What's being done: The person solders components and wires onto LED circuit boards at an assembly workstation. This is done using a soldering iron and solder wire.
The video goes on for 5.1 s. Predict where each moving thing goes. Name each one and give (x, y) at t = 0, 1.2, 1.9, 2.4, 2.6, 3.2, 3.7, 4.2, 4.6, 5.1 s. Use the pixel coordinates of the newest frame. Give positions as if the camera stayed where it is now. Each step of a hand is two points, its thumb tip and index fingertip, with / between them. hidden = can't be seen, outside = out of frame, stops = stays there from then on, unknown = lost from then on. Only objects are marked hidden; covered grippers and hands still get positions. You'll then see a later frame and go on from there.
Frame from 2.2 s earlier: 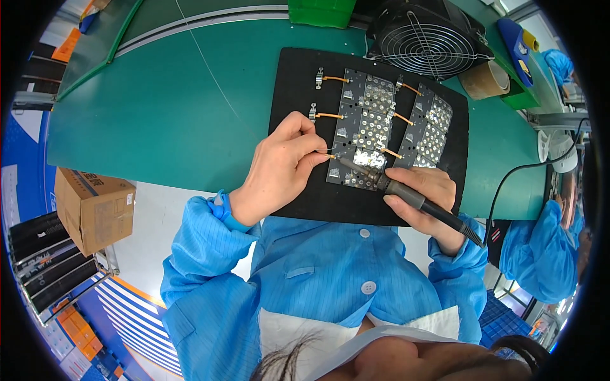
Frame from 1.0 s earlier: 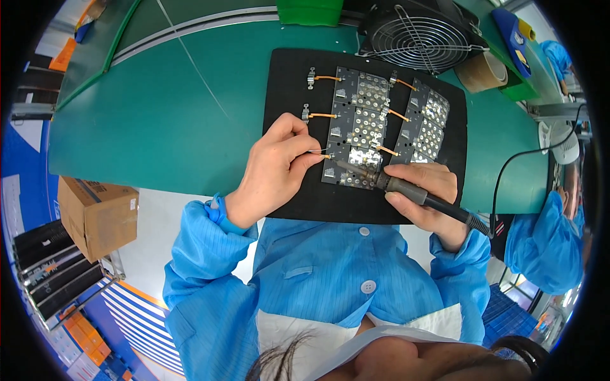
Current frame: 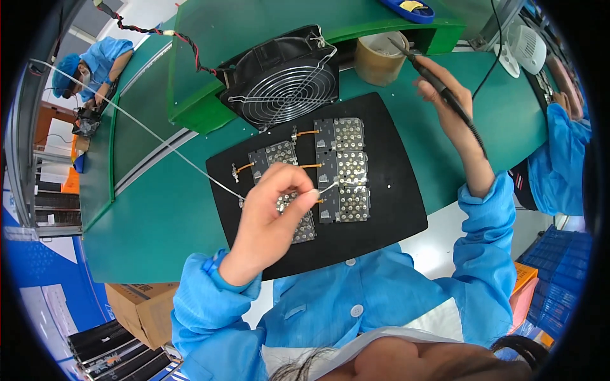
black soldering iron: (438, 86) (384, 145) (384, 147) (384, 146) (384, 146) (385, 143) (386, 142) (386, 143) (388, 143) (454, 113)
thin silver solder wire: (162, 141) (150, 144) (161, 139) (185, 136) (190, 132) (193, 122) (195, 122) (196, 120) (197, 121) (184, 132)
left hand: (313, 199)/(307, 196) (274, 151)/(274, 142) (285, 148)/(288, 140) (306, 148)/(307, 135) (310, 144)/(312, 132) (310, 141)/(311, 131) (309, 139)/(310, 130) (309, 139)/(311, 130) (309, 139)/(311, 130) (288, 144)/(294, 134)
right hand: (424, 82)/(424, 59) (365, 155)/(362, 131) (367, 155)/(362, 133) (366, 154)/(363, 130) (367, 155)/(362, 132) (368, 154)/(363, 130) (367, 153)/(365, 129) (367, 154)/(365, 130) (370, 154)/(365, 131) (435, 112)/(437, 89)

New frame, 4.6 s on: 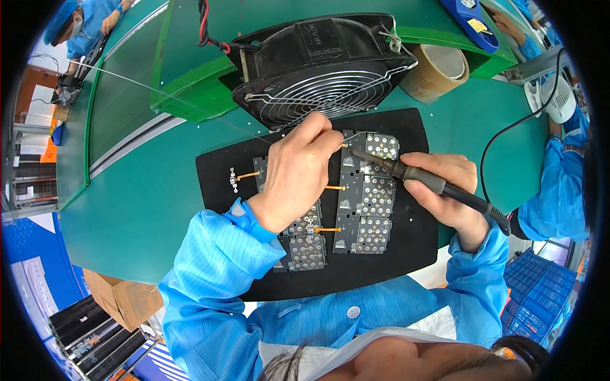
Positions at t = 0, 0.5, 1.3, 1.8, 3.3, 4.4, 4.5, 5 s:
black soldering iron: (427, 179) (497, 164) (429, 209) (429, 179) (421, 175) (422, 175) (422, 175) (491, 170)
thin silver solder wire: (193, 106) (176, 124) (154, 173) (161, 149) (199, 120) (199, 114) (199, 114) (181, 129)
left hand: (331, 146)/(335, 137) (309, 153)/(318, 142) (297, 197)/(302, 194) (302, 168)/(308, 164) (329, 145)/(335, 136) (328, 144)/(334, 135) (329, 144)/(334, 135) (322, 150)/(323, 140)
right hand: (404, 186)/(405, 158) (479, 156)/(488, 133) (404, 210)/(410, 188) (403, 177)/(407, 154) (398, 179)/(402, 153) (397, 180)/(402, 155) (398, 179)/(402, 155) (472, 158)/(480, 139)

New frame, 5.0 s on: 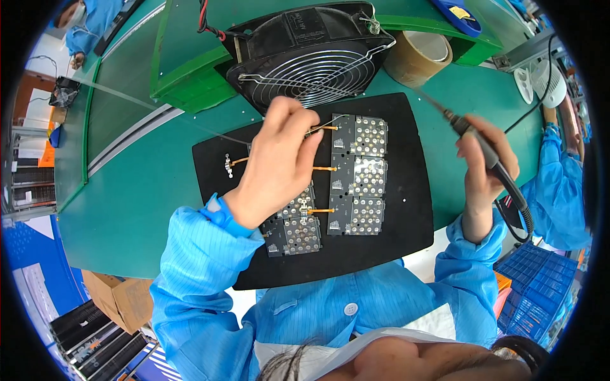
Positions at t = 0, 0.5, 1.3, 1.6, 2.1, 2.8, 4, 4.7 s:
black soldering iron: (481, 148) (461, 160) (408, 199) (407, 200) (409, 198) stops
thin silver solder wire: (176, 117) (152, 138) (169, 132) (179, 130) (191, 120) stops
left hand: (312, 135)/(313, 125) (288, 176)/(290, 169) (308, 179)/(313, 172) (317, 175)/(318, 169) (321, 169)/(322, 160) stops
right hand: (461, 137)/(467, 118) (434, 152)/(446, 127) (386, 200)/(391, 179) (387, 200)/(391, 180) (388, 199)/(392, 179) (389, 200)/(393, 177) stops

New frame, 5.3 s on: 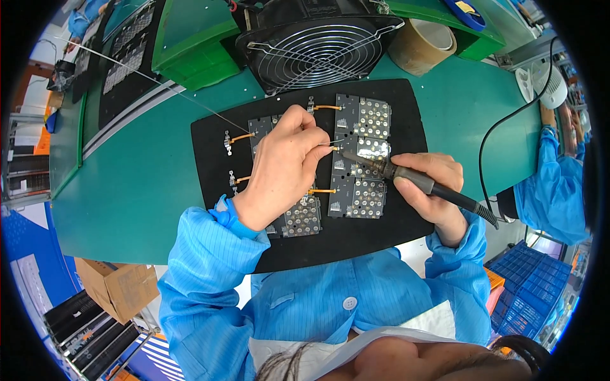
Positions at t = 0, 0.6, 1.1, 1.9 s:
black soldering iron: (416, 178) (450, 169) (471, 97) (407, 225)
thin silver solder wire: (191, 99) (191, 99) (171, 125) (163, 129)
right hand: (393, 182)/(397, 160) (430, 168)/(432, 147) (455, 96)/(466, 75) (384, 227)/(390, 203)

